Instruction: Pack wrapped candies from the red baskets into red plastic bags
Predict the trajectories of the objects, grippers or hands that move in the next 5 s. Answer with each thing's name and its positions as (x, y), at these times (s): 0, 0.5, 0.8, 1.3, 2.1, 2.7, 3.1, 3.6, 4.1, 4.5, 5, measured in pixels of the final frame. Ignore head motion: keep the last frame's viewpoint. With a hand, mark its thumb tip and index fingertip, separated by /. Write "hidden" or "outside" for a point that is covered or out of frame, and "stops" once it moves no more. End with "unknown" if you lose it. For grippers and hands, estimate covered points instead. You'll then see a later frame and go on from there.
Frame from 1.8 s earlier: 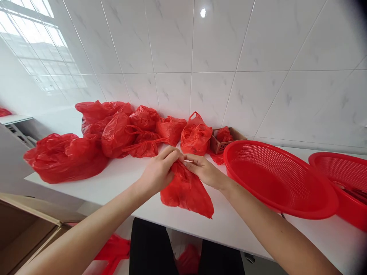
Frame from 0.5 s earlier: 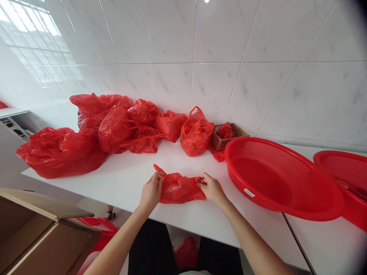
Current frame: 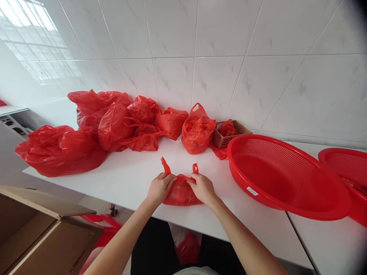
small red plastic bag: (181, 192) (181, 188) (183, 188) (182, 180) (183, 185) (186, 185) (186, 186) (180, 189) (180, 189) (183, 183) (164, 162)
left hand: (174, 178)/(176, 180) (172, 176)/(169, 186) (175, 176)/(171, 184) (172, 170)/(170, 173) (173, 175)/(171, 176) (180, 174)/(181, 173) (180, 176)/(181, 173) (165, 176)/(160, 186) (154, 182)/(145, 194) (158, 172)/(160, 171) (166, 156)/(167, 159)
right hand: (188, 179)/(186, 179) (195, 177)/(190, 179) (200, 175)/(195, 176) (196, 172)/(192, 170) (198, 175)/(193, 172) (190, 173)/(189, 172) (190, 175)/(189, 173) (193, 168)/(202, 177) (197, 167)/(206, 175) (197, 165)/(205, 174) (201, 164)/(201, 166)

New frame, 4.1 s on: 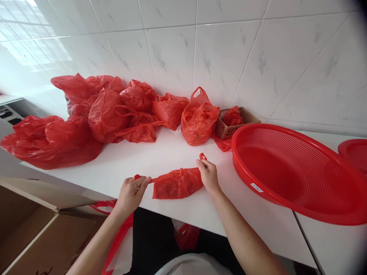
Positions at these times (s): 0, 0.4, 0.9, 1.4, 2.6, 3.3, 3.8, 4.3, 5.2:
small red plastic bag: (178, 184) (180, 178) (158, 157) (135, 143) hidden (139, 133) (136, 133) stops
round red plastic basket: (356, 154) (356, 154) (356, 154) (356, 154) (356, 154) (356, 154) (356, 154) outside outside
left hand: (150, 177)/(140, 190) (153, 166)/(156, 164) (160, 150)/(162, 153) (140, 126)/(140, 126) unknown
right hand: (197, 160)/(206, 169) (196, 159)/(205, 168) (201, 157)/(201, 159) (188, 165)/(188, 166) (186, 167)/(187, 170) (187, 167)/(186, 169) (192, 176)/(187, 174) outside outside

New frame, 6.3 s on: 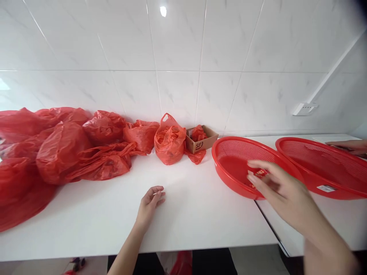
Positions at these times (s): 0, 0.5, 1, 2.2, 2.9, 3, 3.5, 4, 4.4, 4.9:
small red plastic bag: hidden hidden hidden (159, 187) (175, 204) (173, 200) (156, 204) (169, 191) (179, 205) (166, 239)
bunch of crumpled red plastic bags: (170, 139) (169, 142) (163, 150) (190, 148) stops
left hand: (161, 191)/(163, 191) (161, 194)/(163, 193) (168, 179)/(163, 165) (147, 187)/(156, 180) (162, 208)/(162, 203) (152, 205)/(151, 204) (166, 208)/(168, 202) (131, 210)/(142, 190) (147, 209)/(149, 195) (127, 222)/(128, 209)
right hand: (249, 180)/(248, 167) (170, 132)/(172, 129) (170, 147)/(172, 147) (190, 195)/(183, 194) (189, 190)/(186, 182) (195, 185)/(195, 177) (171, 210)/(169, 198) (198, 193)/(191, 195) (217, 183)/(213, 171) (204, 240)/(191, 226)

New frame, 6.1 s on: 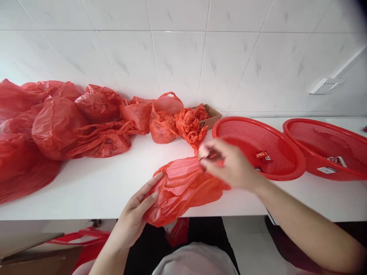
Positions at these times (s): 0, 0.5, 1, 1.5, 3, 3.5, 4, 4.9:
small red plastic bag: (183, 189) (189, 192) (190, 192) (189, 193) (164, 204) (165, 200) (166, 198) (172, 196)
long red candy bar: (211, 155) (191, 183) (193, 183) (194, 182) (172, 191) (171, 189) (171, 189) (176, 187)
dark red candy packet: hidden hidden hidden (236, 148) (152, 205) (151, 202) (151, 202) (156, 195)
small red and orange candy: hidden hidden hidden hidden (191, 161) (155, 194) (156, 194) (162, 190)
red candy with yellow lettering: hidden hidden hidden hidden (259, 156) (259, 156) (233, 167) (169, 195)
left hand: (158, 190)/(163, 173) (160, 196)/(159, 172) (158, 194)/(161, 173) (156, 193)/(157, 173) (124, 193)/(129, 178) (127, 188)/(133, 173) (130, 187)/(133, 173) (136, 186)/(139, 170)
right hand: (206, 158)/(203, 155) (222, 152)/(215, 144) unknown

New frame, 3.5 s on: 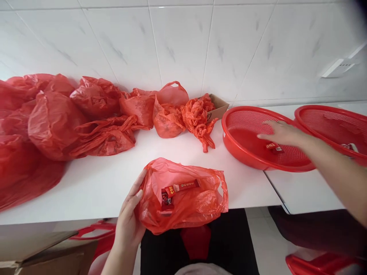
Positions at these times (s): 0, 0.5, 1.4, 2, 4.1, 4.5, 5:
small red plastic bag: (181, 196) (182, 195) (188, 193) (188, 193) (185, 195) (186, 193) (185, 196)
long red candy bar: (186, 186) (186, 185) (192, 183) (193, 182) (194, 186) (195, 183) (192, 187)
dark red candy packet: (167, 200) (167, 200) (172, 192) (173, 192) (170, 195) (172, 192) (168, 195)
small red and orange candy: (170, 191) (171, 191) (177, 187) (179, 184) (176, 189) (178, 187) (175, 190)
red candy with yellow lettering: (271, 146) (246, 159) (185, 191) (187, 190) (188, 192) (189, 190) (186, 192)
red candy with white label: hidden hidden hidden (266, 153) (179, 204) stops
small dark red candy: hidden hidden hidden hidden hidden (225, 154) (171, 208)
left hand: (141, 187)/(144, 171) (144, 187)/(145, 170) (151, 185)/(150, 168) (153, 184)/(151, 168) (147, 190)/(149, 172) (150, 188)/(151, 169) (145, 192)/(147, 172)

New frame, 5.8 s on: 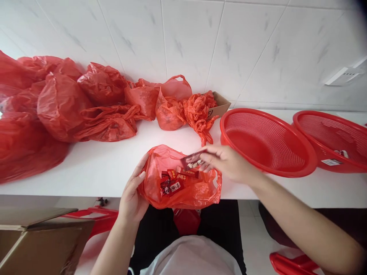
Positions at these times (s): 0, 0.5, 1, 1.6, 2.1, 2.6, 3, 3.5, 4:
small red plastic bag: (180, 179) (180, 183) (179, 183) (180, 158) (168, 175) (168, 182) (164, 177) (180, 169) (178, 162)
brown and white candy packet: (193, 161) (185, 182) (184, 183) hidden hidden hidden hidden hidden hidden
left hand: (144, 170)/(147, 156) (147, 185)/(145, 169) (129, 173)/(129, 184) (94, 90)/(109, 101) (193, 143)/(192, 128) (175, 124)/(170, 139) (173, 127)/(169, 143) (162, 148)/(174, 147) (149, 158)/(149, 170)
right hand: (201, 158)/(193, 158) (219, 191)/(215, 194) (230, 172)/(225, 168) (235, 82)/(234, 77) (158, 105)/(146, 94) (184, 118)/(184, 113) (174, 141)/(177, 142) (178, 134)/(170, 136) (210, 132)/(213, 141)

